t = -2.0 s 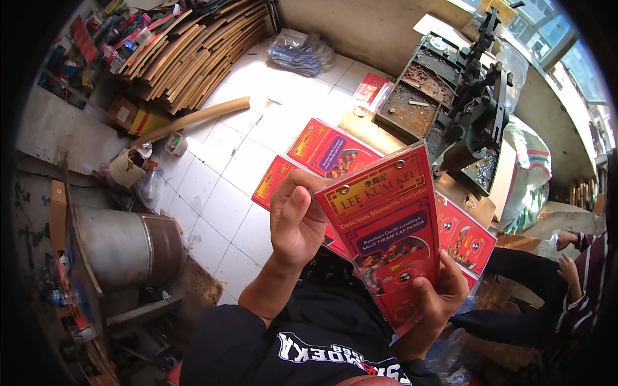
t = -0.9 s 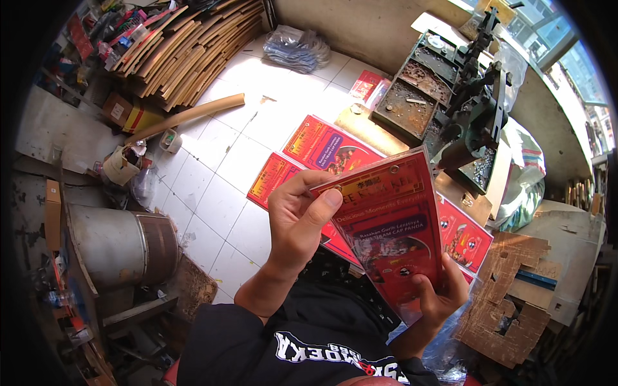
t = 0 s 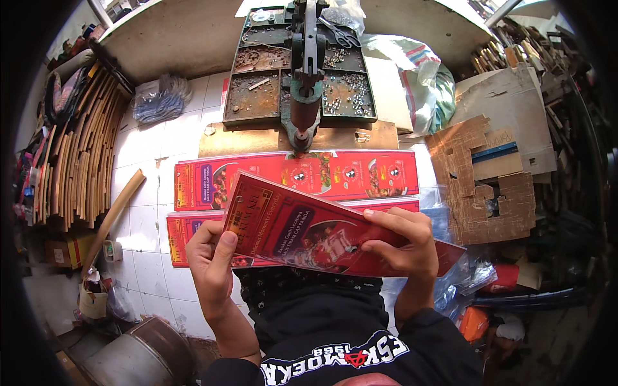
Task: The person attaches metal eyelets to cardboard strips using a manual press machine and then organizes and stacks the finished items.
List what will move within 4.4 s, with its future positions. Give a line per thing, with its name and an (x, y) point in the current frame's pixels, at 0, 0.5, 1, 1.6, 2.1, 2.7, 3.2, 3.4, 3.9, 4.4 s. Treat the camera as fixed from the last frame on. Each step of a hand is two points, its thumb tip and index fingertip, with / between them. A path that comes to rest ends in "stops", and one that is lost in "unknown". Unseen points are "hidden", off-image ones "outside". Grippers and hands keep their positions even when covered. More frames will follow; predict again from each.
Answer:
red printed cardboard strip: (323, 234) (329, 222) (359, 208) (355, 215) (335, 225) (304, 303) (306, 270) (301, 205) (297, 181) (301, 182)
left hand: (226, 231)/(232, 228) (219, 223)/(228, 223) (257, 204)/(269, 192) (250, 192)/(267, 178) (239, 207)/(250, 196) (179, 316)/(182, 293) (164, 280)/(164, 261) (145, 215)/(148, 199) (163, 243)/(159, 234) (180, 200)/(173, 194)
right hand: (367, 245)/(367, 211) (390, 220)/(398, 191) (421, 230)/(429, 212) (405, 245)/(414, 230) (388, 246)/(394, 229) (446, 239)/(453, 220) (453, 236)/(457, 214) (472, 183)/(468, 165) (439, 214)/(438, 204) (426, 190)/(427, 182)

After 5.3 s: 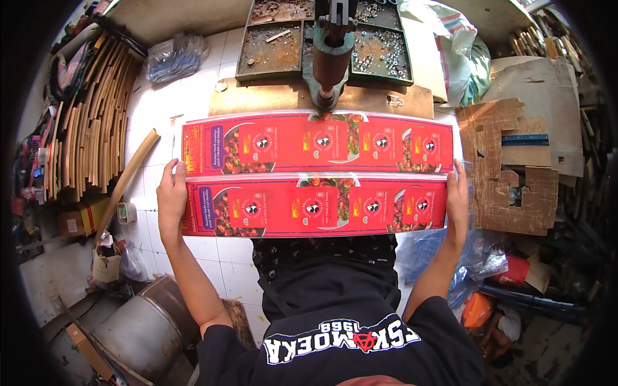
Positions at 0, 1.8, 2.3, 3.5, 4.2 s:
left hand: (180, 162)/(177, 162) (181, 188)/(193, 203) (178, 182)/(195, 193) outside outside
right hand: (453, 170)/(454, 159) (454, 188)/(441, 193) (456, 185)/(442, 185) (452, 187)/(462, 175) (421, 122)/(422, 112)

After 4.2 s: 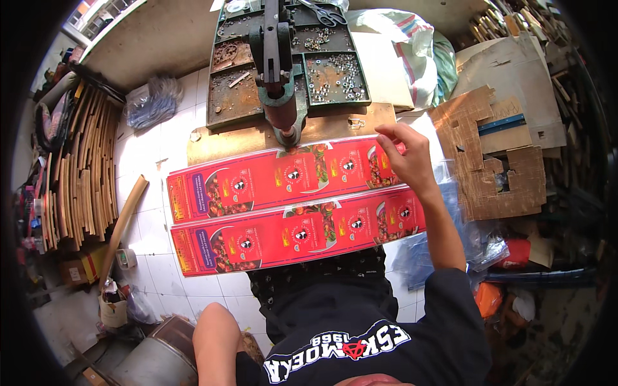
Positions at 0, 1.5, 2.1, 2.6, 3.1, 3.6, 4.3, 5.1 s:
small metal eyelet: hidden hidden hidden (333, 58) (334, 56) (316, 80) (284, 131) (284, 131)
left hand: outside (247, 224)/(243, 218) (248, 222)/(246, 217) (249, 222)/(247, 217) (249, 222)/(247, 217) (249, 222)/(247, 217) (250, 222)/(248, 216) (246, 227)/(241, 218)
right hand: (382, 137)/(381, 128) (331, 70)/(328, 67) (340, 47)/(336, 55) (337, 56)/(335, 56) (339, 46)/(337, 51) (340, 54)/(336, 57) (316, 124)/(310, 123) (324, 108)/(316, 103)

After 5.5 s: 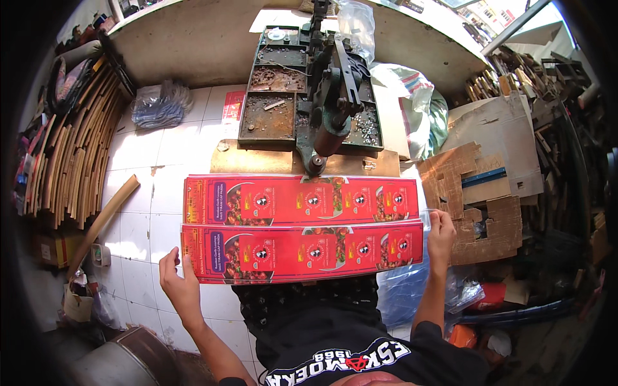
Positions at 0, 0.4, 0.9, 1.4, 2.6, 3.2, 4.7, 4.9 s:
red printed cardboard strip: (307, 252) (306, 251) (311, 249) (326, 231) (345, 242) (351, 237) (351, 230) (351, 230)
left hand: (182, 257)/(174, 248) (185, 253)/(179, 245) (173, 249)/(170, 242) (198, 230)/(192, 214) (299, 219)/(295, 194) (311, 188)/(312, 175) (308, 182)/(315, 176) (309, 183)/(316, 176)
right hand: (434, 211)/(431, 214) (425, 237)/(423, 237) (444, 238)/(438, 236) (475, 238)/(467, 234) (419, 272)/(412, 281) (401, 271)/(400, 278) (399, 258)/(399, 268) (399, 258)/(399, 267)

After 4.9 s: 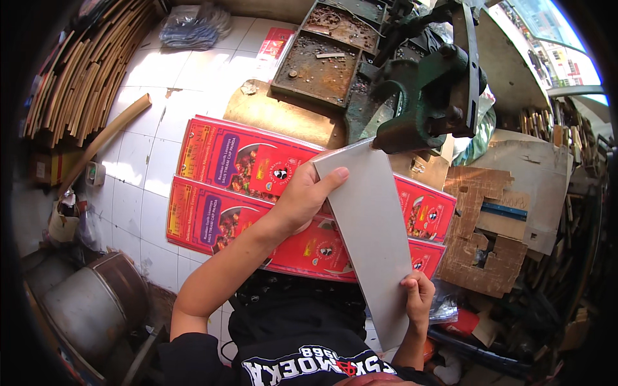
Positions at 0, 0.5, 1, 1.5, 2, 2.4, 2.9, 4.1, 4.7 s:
red printed cardboard strip: (373, 234) (372, 234) (373, 233) (373, 236) (376, 239) (375, 236) (374, 237) (313, 297) (314, 294)
left hand: (346, 169)/(355, 161) (345, 168)/(352, 159) (338, 161)/(350, 164) (337, 161)/(347, 162) (338, 157)/(349, 158) (339, 157)/(351, 159) (337, 160)/(347, 162) (285, 188)/(298, 195) (263, 174)/(303, 196)
right hand: (410, 279)/(404, 285) (410, 277)/(404, 284) (409, 273)/(402, 281) (409, 272)/(402, 278) (409, 269)/(402, 276) (409, 270)/(402, 277) (410, 271)/(402, 277) (364, 144)/(363, 134) (381, 161)/(389, 137)

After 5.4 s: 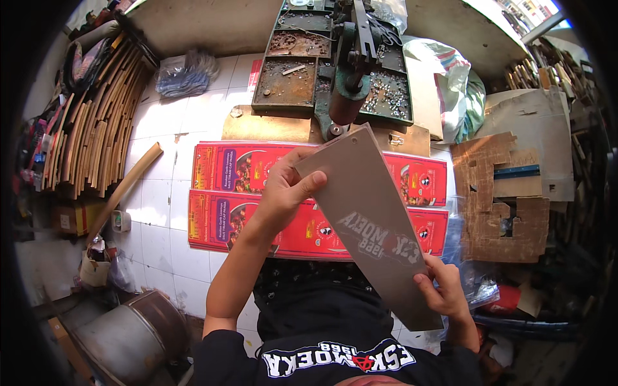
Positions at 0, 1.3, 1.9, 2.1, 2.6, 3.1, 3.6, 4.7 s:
red printed cardboard strip: (372, 224) (433, 219) (382, 220) (384, 212) (387, 200) (388, 202) (387, 200) (385, 208)
left hand: (319, 171)/(325, 147) (313, 217)/(311, 213) (323, 150)/(322, 143) (326, 139)/(326, 132) (331, 138)/(333, 129) (333, 140)/(337, 134) (333, 140)/(334, 131) (329, 138)/(330, 126)
right hand: (417, 279)/(416, 255) (487, 254)/(499, 252) (416, 243)/(422, 220) (416, 234)/(423, 211) (416, 226)/(422, 206) (419, 229)/(426, 208) (417, 228)/(425, 208) (413, 225)/(418, 206)

